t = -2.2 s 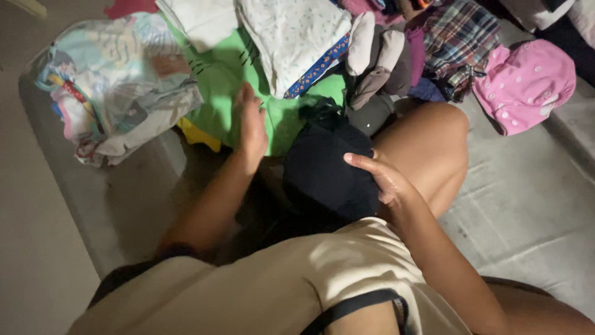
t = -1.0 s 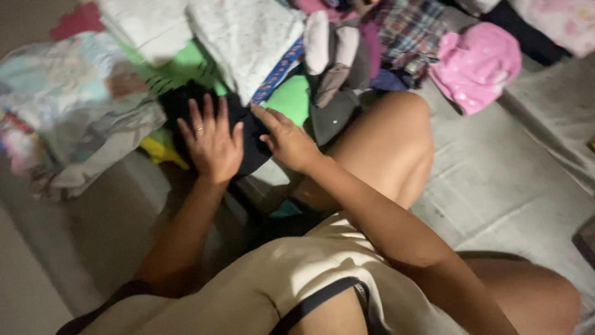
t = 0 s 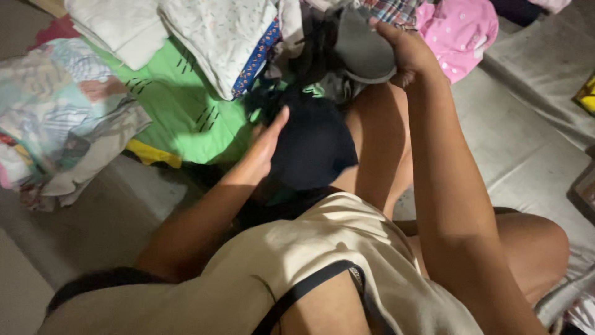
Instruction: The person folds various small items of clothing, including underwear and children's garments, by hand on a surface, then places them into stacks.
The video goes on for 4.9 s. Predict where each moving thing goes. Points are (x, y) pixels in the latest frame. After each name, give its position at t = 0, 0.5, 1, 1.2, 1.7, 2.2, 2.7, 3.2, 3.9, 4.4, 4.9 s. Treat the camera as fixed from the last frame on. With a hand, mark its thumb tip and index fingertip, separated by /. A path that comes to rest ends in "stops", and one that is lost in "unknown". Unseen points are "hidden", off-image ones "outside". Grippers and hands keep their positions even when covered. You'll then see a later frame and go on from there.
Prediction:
gray padded bra: (359, 47) (314, 97) (325, 86) (332, 83) (302, 93) stops
dark navy underwear: hidden hidden hidden hidden outside outside outside (582, 144) (534, 140) (540, 135) outside
left hand: (286, 112)/(283, 113) (306, 93)/(302, 82) (329, 97)/(330, 73) (337, 97)/(342, 71) outside (559, 209)/(581, 205) outside (523, 126)/(540, 141) (547, 96)/(539, 119) (580, 82)/(561, 94) (549, 48)/(567, 21)
right hand: (373, 23)/(366, 33) (344, 86)/(358, 84) (331, 107)/(338, 81) (336, 109)/(346, 86) outside outside outside outside (516, 167)/(552, 137) (549, 139)/outside outside

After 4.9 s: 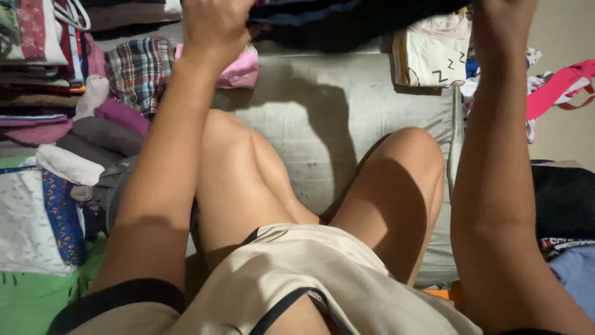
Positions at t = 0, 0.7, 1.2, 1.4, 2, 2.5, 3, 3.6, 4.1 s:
dark navy underwear: (349, 20) (322, 72) (315, 83) (313, 85) (323, 76) (326, 75) (331, 74) stops
left hand: (265, 34)/(256, 11) (254, 89)/(252, 80) (298, 125)/(306, 93) (309, 134)/(324, 113) (285, 120)/(300, 108) (257, 94)/(261, 83) (275, 93)/(280, 92) (286, 104)/(291, 93) (278, 111)/(285, 97)
right hand: outside (392, 107)/(395, 101) (340, 67)/(346, 64) (332, 45)/(333, 58) (359, 49)/(365, 47) (366, 114)/(364, 108) (373, 104)/(378, 97) (339, 114)/(331, 91) (357, 119)/(357, 105)

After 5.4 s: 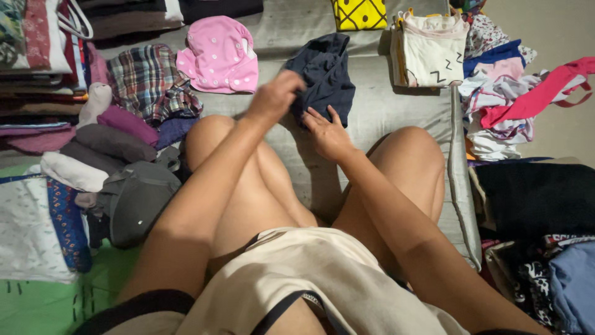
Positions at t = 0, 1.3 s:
left hand: (291, 95)/(299, 89) (310, 74)/(286, 41)
right hand: (316, 134)/(303, 117) (351, 58)/(361, 53)

